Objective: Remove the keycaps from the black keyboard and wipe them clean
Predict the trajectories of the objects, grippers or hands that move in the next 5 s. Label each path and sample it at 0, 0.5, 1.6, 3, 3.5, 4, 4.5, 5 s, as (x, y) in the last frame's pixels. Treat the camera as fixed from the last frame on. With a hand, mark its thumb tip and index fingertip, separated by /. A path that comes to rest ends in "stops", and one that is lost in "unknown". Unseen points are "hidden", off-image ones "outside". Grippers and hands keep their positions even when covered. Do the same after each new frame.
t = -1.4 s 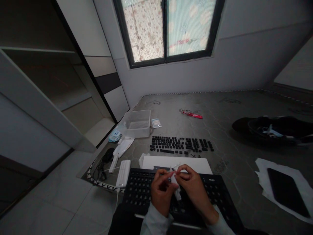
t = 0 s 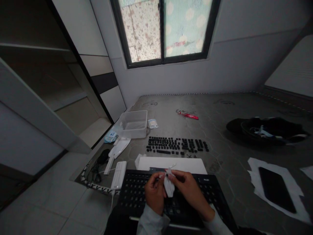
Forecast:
white cleaning wipe: (169, 183) (170, 182) (176, 164) (174, 167) stops
small black keycap: (166, 175) hidden (161, 171) (170, 174) hidden hidden hidden hidden
left hand: (165, 175)/(165, 177) (164, 175)/(161, 173) (160, 172)/(159, 172) (169, 176)/(168, 173) (180, 185)/(185, 184) (192, 200)/(196, 197) stops
right hand: (168, 175)/(163, 171) (169, 172)/(167, 174) (181, 168)/(177, 163) (171, 175)/(171, 173) (188, 169)/(187, 168) (216, 178)/(215, 177) (216, 180)/(214, 180) (212, 182)/(211, 183)

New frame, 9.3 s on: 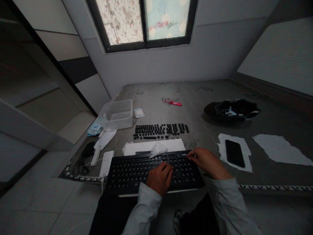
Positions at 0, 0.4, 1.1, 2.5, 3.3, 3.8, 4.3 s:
white cleaning wipe: (158, 149) (158, 149) (158, 149) (165, 147) (161, 148) stops
black keycap puller tool: (144, 153) (144, 153) (146, 152) (140, 151) (151, 177) (157, 171) (184, 150)
left hand: (171, 171)/(174, 169) (171, 172)/(174, 169) (147, 154)/(147, 149) (136, 156)/(142, 146) (152, 178)/(149, 172) (152, 179)/(152, 166) (169, 161)/(167, 153)
right hand: (190, 158)/(186, 158) (189, 154)/(187, 154) (193, 153)/(191, 153) (176, 148)/(171, 146) (153, 186)/(150, 173) (170, 173)/(163, 169) (177, 153)/(175, 154)

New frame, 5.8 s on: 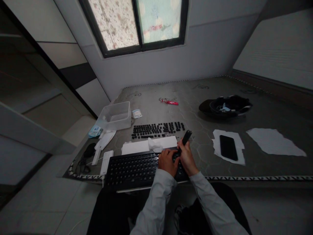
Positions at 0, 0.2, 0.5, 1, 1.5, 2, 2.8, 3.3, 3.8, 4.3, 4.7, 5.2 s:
black keycap puller tool: (183, 143) (183, 143) (183, 143) (183, 144) (190, 144) (187, 141) (183, 145) (183, 146) (193, 144) (188, 140) (183, 141) (184, 143)

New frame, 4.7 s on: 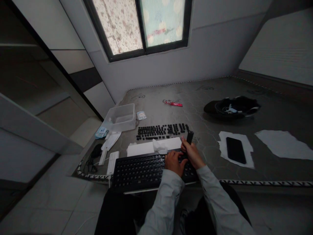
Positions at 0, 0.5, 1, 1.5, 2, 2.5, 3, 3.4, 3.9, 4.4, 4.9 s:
black keycap puller tool: (188, 142) (189, 145) (188, 142) (187, 142) (188, 143) (190, 145) (194, 144) (202, 146) (207, 146) (208, 146) (206, 145)
right hand: (182, 137)/(185, 148) (182, 139)/(185, 149) (181, 138)/(183, 146) (180, 140)/(181, 146) (182, 139)/(183, 147) (183, 141)/(186, 148) (187, 140)/(192, 148) (196, 140)/(200, 149) (202, 139)/(204, 148) stops

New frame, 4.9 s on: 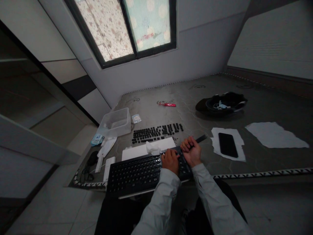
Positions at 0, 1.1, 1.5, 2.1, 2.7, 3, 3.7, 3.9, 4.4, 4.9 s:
black keycap puller tool: (194, 144) (181, 144) (181, 145) (181, 148) (181, 146) (181, 146) (182, 147) (184, 144) (183, 145) (183, 146)
left hand: (178, 157)/(176, 153) (173, 152)/(174, 147) (172, 152)/(172, 147) (174, 153)/(172, 144) (174, 154)/(171, 144) (173, 153)/(170, 144) (177, 155)/(177, 152) (179, 156)/(179, 153) (177, 156)/(177, 153) (176, 158)/(177, 155)
right hand: (191, 137)/(193, 146) (176, 148)/(177, 149) (176, 152)/(176, 151) (176, 153)/(178, 158) (176, 150)/(179, 155) (176, 151)/(177, 153) (178, 151)/(182, 155) (179, 147)/(180, 148) (179, 149)/(179, 147) (178, 153)/(179, 149)

